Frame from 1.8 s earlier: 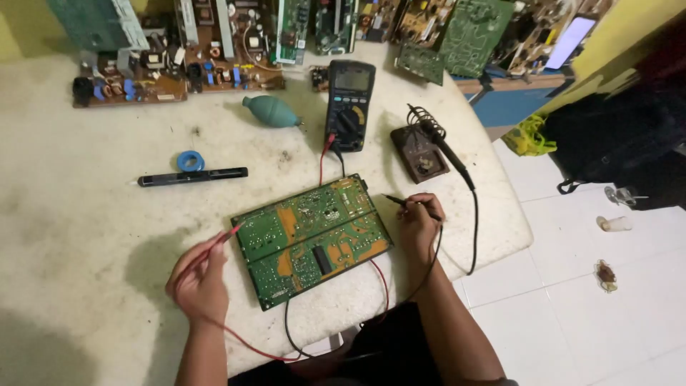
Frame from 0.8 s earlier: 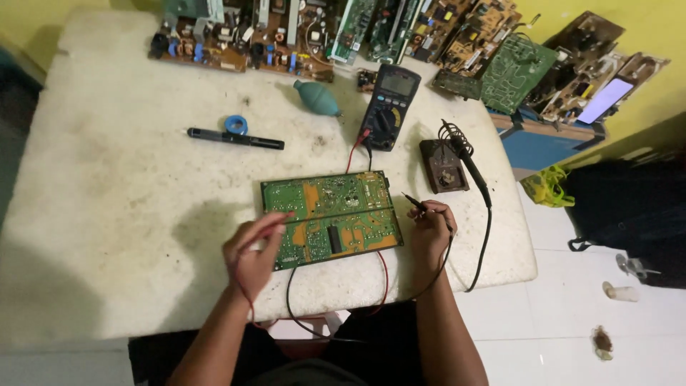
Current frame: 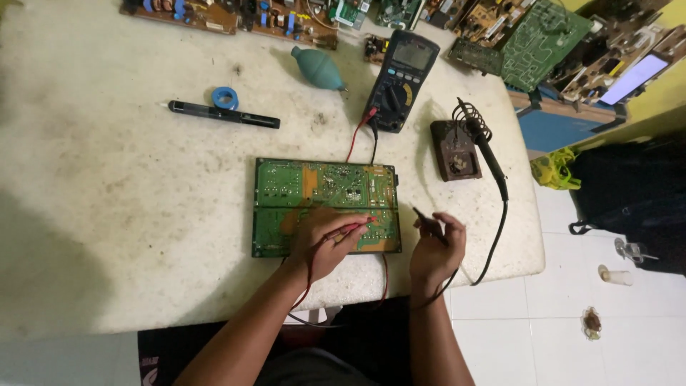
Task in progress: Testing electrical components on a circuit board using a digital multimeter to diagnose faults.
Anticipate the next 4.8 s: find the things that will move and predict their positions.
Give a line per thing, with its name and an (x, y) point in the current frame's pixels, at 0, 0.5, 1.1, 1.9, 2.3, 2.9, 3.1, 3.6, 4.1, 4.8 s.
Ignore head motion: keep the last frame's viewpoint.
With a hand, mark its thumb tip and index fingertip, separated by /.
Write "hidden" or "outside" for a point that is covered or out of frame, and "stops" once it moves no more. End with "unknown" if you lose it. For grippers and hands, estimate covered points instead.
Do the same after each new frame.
red multimeter probe: (352, 227) (348, 219) (347, 216) (354, 196) (354, 189) stops
black multimeter probe: (430, 225) (428, 217) (432, 218) (424, 224) (417, 222) stops
left hand: (368, 227)/(368, 218) (362, 222)/(362, 213) (360, 218)/(359, 210) (365, 200)/(367, 193) (367, 193)/(367, 185) stops
right hand: (455, 229)/(445, 220) (458, 220)/(443, 209) (461, 222)/(444, 212) (411, 221)/(419, 227) stops

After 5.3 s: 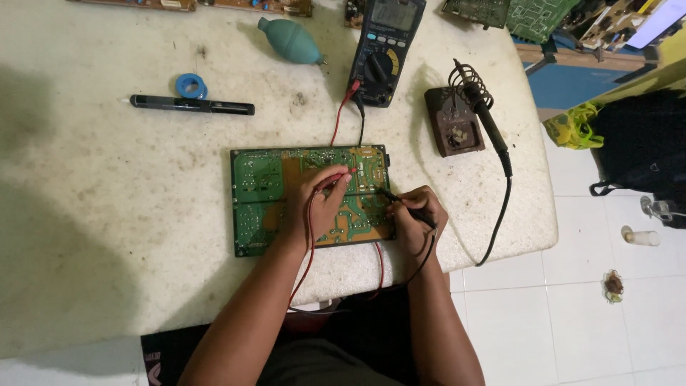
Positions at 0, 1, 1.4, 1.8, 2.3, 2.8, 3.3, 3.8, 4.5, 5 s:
black multimeter probe: (408, 208) (409, 207) (408, 206) (408, 206) (408, 206) (409, 207) (408, 207) (423, 195) (412, 165) (411, 166)
right hand: (398, 204)/(405, 212) (402, 203)/(408, 212) (401, 203)/(407, 210) (400, 203)/(406, 211) (401, 202)/(407, 210) (401, 202)/(407, 209) (400, 203)/(407, 211) (410, 191)/(420, 196) (400, 165)/(411, 172) (397, 164)/(408, 172)

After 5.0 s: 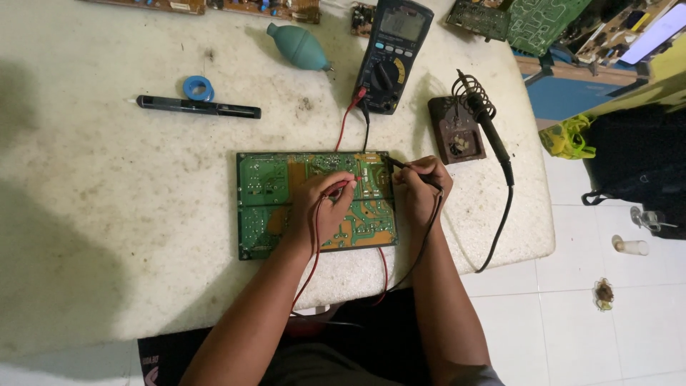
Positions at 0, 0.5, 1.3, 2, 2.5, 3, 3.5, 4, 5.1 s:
red multimeter probe: (340, 186) (340, 185) (340, 184) (341, 184) (340, 184) (341, 185) (342, 166) stops
left hand: (352, 183)/(352, 177) (352, 184)/(353, 178) (354, 184)/(353, 179) (353, 183)/(354, 177) (352, 184)/(351, 179) (353, 183)/(353, 179) (355, 169)/(352, 152) (356, 163)/(355, 151) (355, 162)/(355, 154)
right hand: (401, 171)/(412, 179) (401, 171)/(413, 179) (402, 171)/(415, 178) (416, 178)/(431, 188) (411, 181)/(422, 187) stops

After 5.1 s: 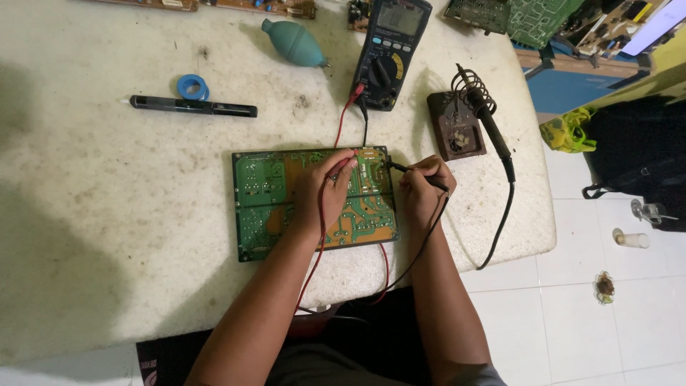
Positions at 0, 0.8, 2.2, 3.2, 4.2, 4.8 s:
left hand: (353, 161)/(353, 152) (355, 161)/(353, 155) (354, 162)/(354, 153) (362, 169)/(363, 162) stops

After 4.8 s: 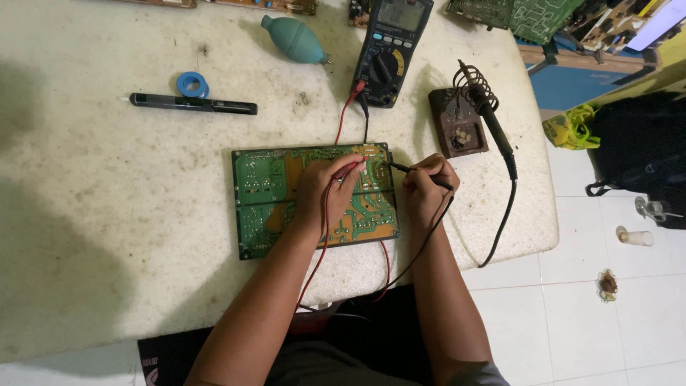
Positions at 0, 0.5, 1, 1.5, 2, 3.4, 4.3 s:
black multimeter probe: (421, 175) (422, 175) (422, 175) (421, 176) (421, 175) (406, 190) (408, 191)
left hand: (363, 166)/(363, 161) (360, 165)/(362, 160) (361, 165)/(364, 160) (362, 166)/(365, 163) (362, 166)/(363, 163) (361, 166)/(363, 163) (352, 175)/(355, 181)
right hand: (411, 176)/(421, 182) (411, 176)/(419, 181) (411, 174)/(421, 180) (411, 175)/(421, 180) (411, 175)/(420, 180) (399, 189)/(408, 195) (399, 190)/(410, 197)

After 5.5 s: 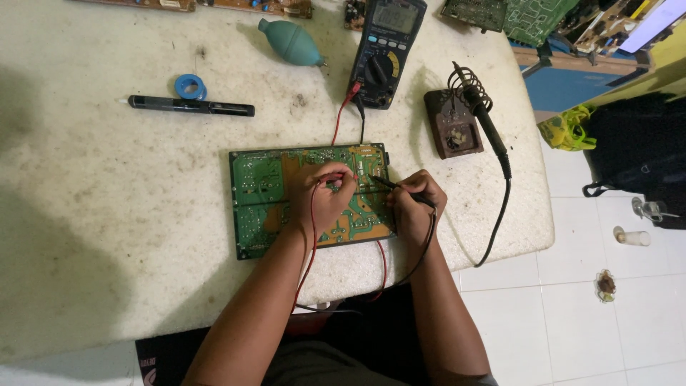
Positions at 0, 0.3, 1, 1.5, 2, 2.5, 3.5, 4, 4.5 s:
red multimeter probe: (334, 176) (334, 176) (334, 176) (334, 176) (333, 179) (333, 179) (347, 184) stops
left hand: (347, 174)/(350, 179) (346, 174)/(349, 178) (346, 175)/(349, 178) (345, 175)/(348, 177) (347, 177)/(349, 183) (346, 177)/(349, 183) (359, 182)/(363, 181) stops

